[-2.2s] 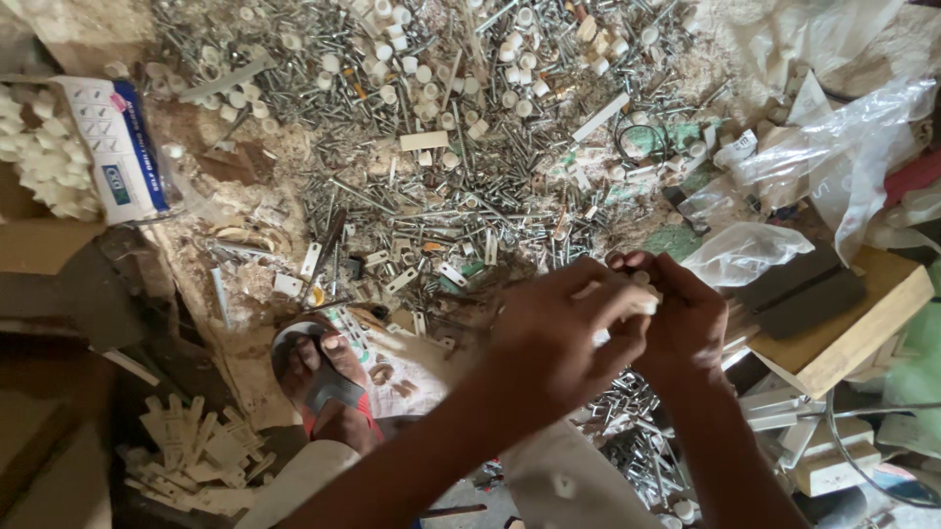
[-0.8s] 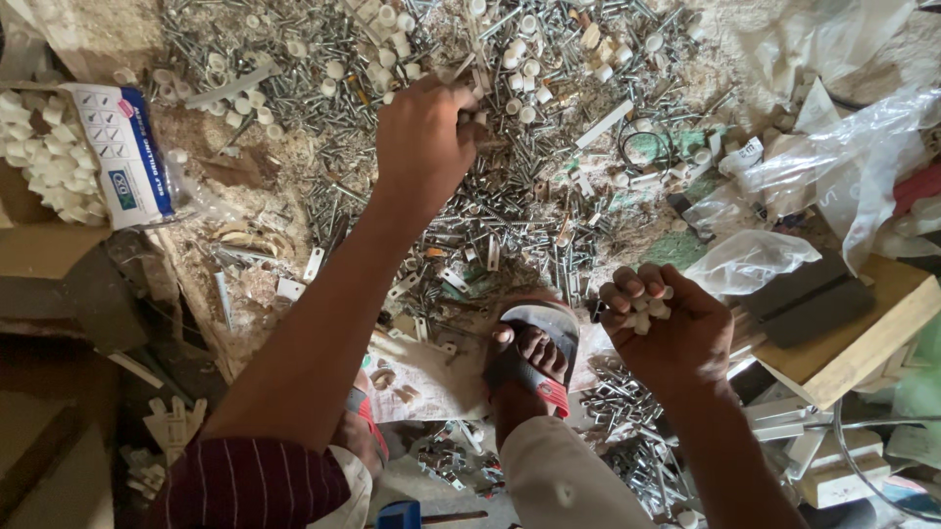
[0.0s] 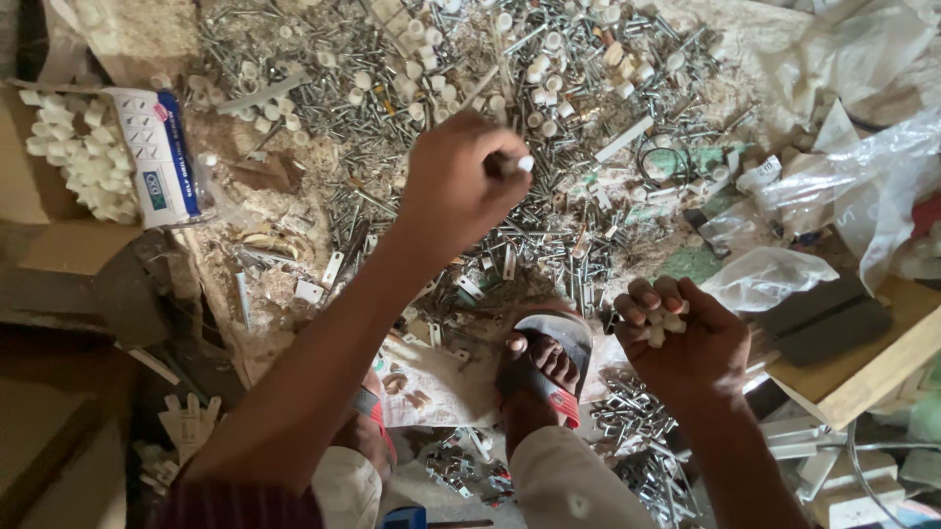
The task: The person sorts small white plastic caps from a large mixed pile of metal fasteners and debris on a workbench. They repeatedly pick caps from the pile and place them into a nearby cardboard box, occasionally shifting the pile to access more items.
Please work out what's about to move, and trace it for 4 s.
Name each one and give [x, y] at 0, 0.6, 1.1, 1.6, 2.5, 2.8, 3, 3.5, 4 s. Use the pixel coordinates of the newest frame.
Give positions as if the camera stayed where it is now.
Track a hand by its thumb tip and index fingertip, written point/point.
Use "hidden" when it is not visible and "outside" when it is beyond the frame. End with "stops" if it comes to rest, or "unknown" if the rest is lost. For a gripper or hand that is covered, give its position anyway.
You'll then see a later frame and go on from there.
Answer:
handful of white plastic caps: [660, 323] [617, 295] [615, 311] [609, 320] [615, 317] [620, 318] [616, 318] [620, 312] [611, 322]
small white plastic cap: hidden hidden hidden hidden [499, 130] [500, 129] [526, 249] hidden hidden
left hand: [523, 167]/[523, 163] [619, 331]/[596, 261] [456, 109]/[454, 61] [460, 96]/[469, 94] [486, 114]/[492, 108] [505, 128]/[501, 128] [528, 265]/[527, 246] [652, 364]/[619, 291] [533, 137]/[492, 70]
right hand: [687, 279]/[681, 307] [642, 261]/[616, 269] [634, 266]/[622, 294] [627, 272]/[618, 304] [635, 276]/[627, 307] [638, 273]/[631, 307] [637, 275]/[626, 303] [627, 273]/[596, 278] [628, 277]/[617, 304]

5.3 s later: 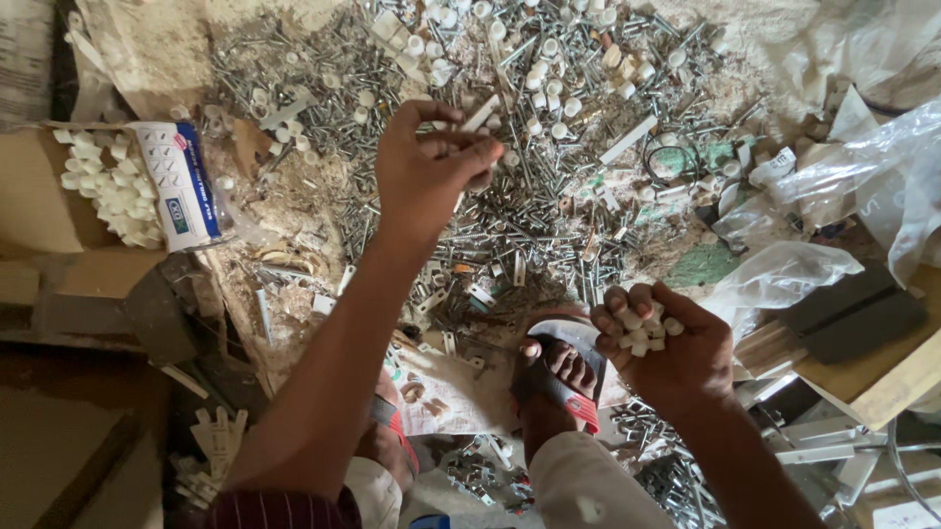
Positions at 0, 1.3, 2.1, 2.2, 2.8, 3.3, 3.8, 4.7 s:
handful of white plastic caps: [645, 328] [644, 324] [660, 327] [657, 327] [661, 331] [632, 317] [614, 309] [658, 330]
small white plastic cap: hidden hidden hidden hidden [490, 135] [611, 313] hidden hidden
left hand: [487, 143]/[461, 126] [222, 111]/[268, 132] [540, 162]/[497, 105] [528, 154]/[501, 116] [492, 141]/[492, 124] [611, 329]/[611, 301] [669, 380]/[646, 302] [494, 146]/[496, 110]
right hand: [661, 281]/[652, 314] [661, 278]/[647, 297] [677, 282]/[667, 306] [673, 283]/[662, 307] [678, 284]/[669, 312] [655, 278]/[623, 288] [638, 281]/[607, 293] [675, 280]/[663, 310]

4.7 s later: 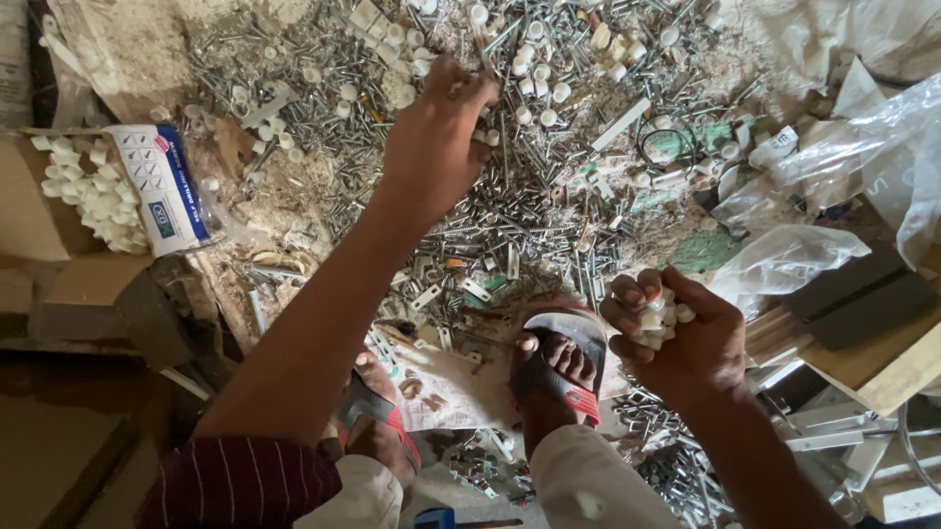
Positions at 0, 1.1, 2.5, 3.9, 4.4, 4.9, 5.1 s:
handful of white plastic caps: [657, 319] [662, 320] [656, 323] [631, 320] [634, 323] [644, 324] [659, 323]
left hand: [485, 135]/[485, 97] [471, 147]/[470, 120] [381, 181]/[369, 180] [471, 329]/[506, 345] [471, 338]/[505, 350] [525, 146]/[510, 97] [522, 146]/[523, 98]
right hand: [674, 267]/[662, 299] [679, 269]/[668, 301] [669, 271]/[660, 306] [640, 281]/[629, 313] [648, 280]/[634, 318] [659, 291]/[643, 297] [678, 275]/[664, 306]

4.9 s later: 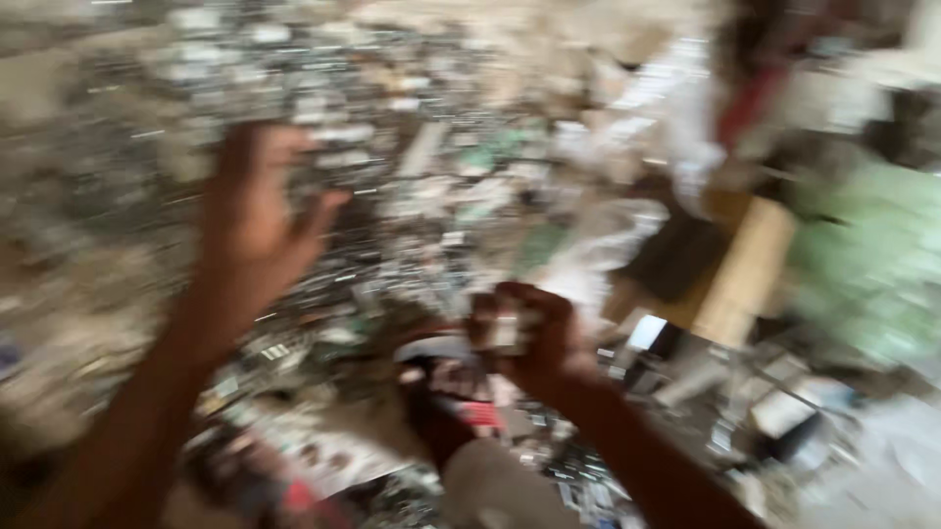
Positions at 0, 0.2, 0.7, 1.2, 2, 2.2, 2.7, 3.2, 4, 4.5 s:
handful of white plastic caps: [509, 326] [513, 324] [493, 326] [499, 327] [515, 323] [516, 323] [520, 321] [484, 324] [435, 336] [483, 328]
small white plastic cap: hidden hidden hidden hidden hidden [328, 119] [273, 132] [448, 336] hidden hidden
left hand: [337, 190]/[298, 148] [333, 191]/[306, 148] [371, 163]/[360, 129] [292, 174]/[274, 173] [324, 138]/[320, 131] [311, 137]/[319, 128] [292, 128]/[276, 114] [448, 370]/[442, 346] [512, 414]/[488, 384] [305, 258]/[302, 251]
right hand: [513, 292]/[502, 301] [520, 274]/[512, 307] [497, 278]/[495, 317] [503, 276]/[500, 314] [521, 273]/[516, 310] [521, 273]/[518, 310] [526, 270]/[521, 308] [477, 290]/[457, 307] [431, 293]/[419, 328] [481, 280]/[475, 313]

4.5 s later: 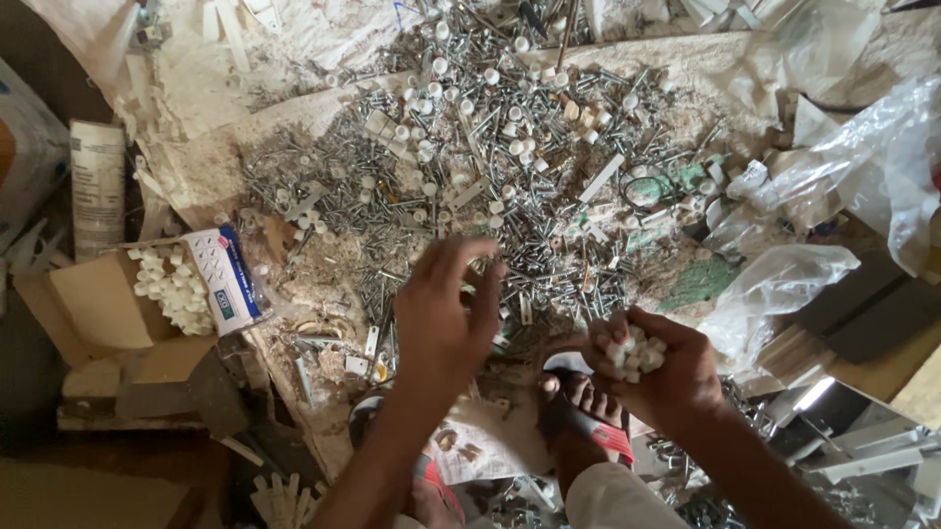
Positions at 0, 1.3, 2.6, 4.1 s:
handful of white plastic caps: [635, 354] [661, 355] [662, 354] [623, 311]
small white plastic cap: hidden [468, 221] [484, 258] hidden
left hand: [502, 263]/[495, 257] [487, 228]/[475, 219] [495, 259]/[492, 249] [325, 508]/[338, 472]
right hand: [638, 307]/[630, 338] [665, 307]/[658, 342] [666, 306]/[659, 341] [608, 269]/[607, 295]

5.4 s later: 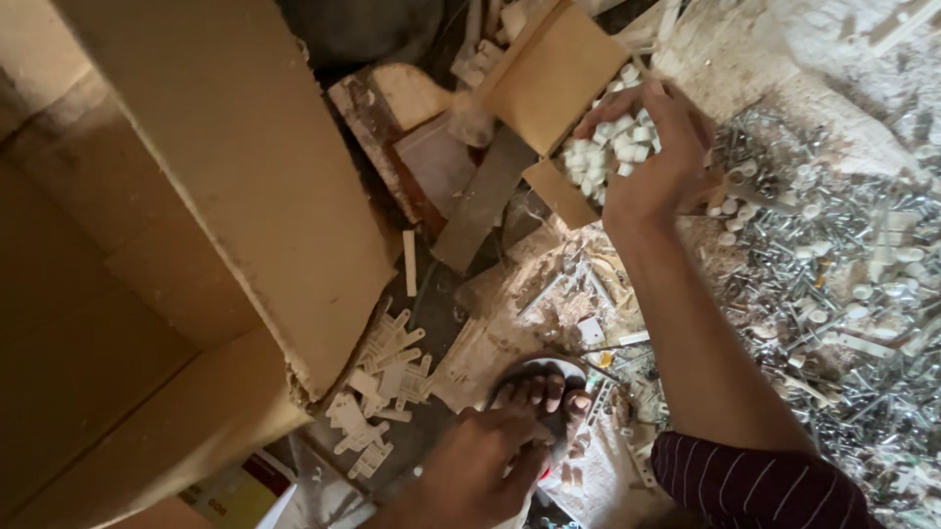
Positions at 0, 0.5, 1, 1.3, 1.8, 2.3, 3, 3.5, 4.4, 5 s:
left hand: [538, 459]/[545, 448] [535, 457]/[538, 447] [541, 459]/[543, 443] [544, 456]/[547, 442] [543, 455]/[549, 444] [546, 454]/[551, 443] [556, 456]/[559, 444] [561, 457]/[562, 447] [561, 454]/[562, 442] [564, 431]/[576, 409]
right hand: [661, 88]/[621, 118] [613, 99]/[587, 123] [659, 103]/[633, 117] [727, 98]/[709, 113] [640, 154]/[634, 151] [848, 280]/[851, 267] [742, 280]/[732, 253] [868, 397]/[865, 369] [891, 456]/[895, 446] [926, 442]/outside

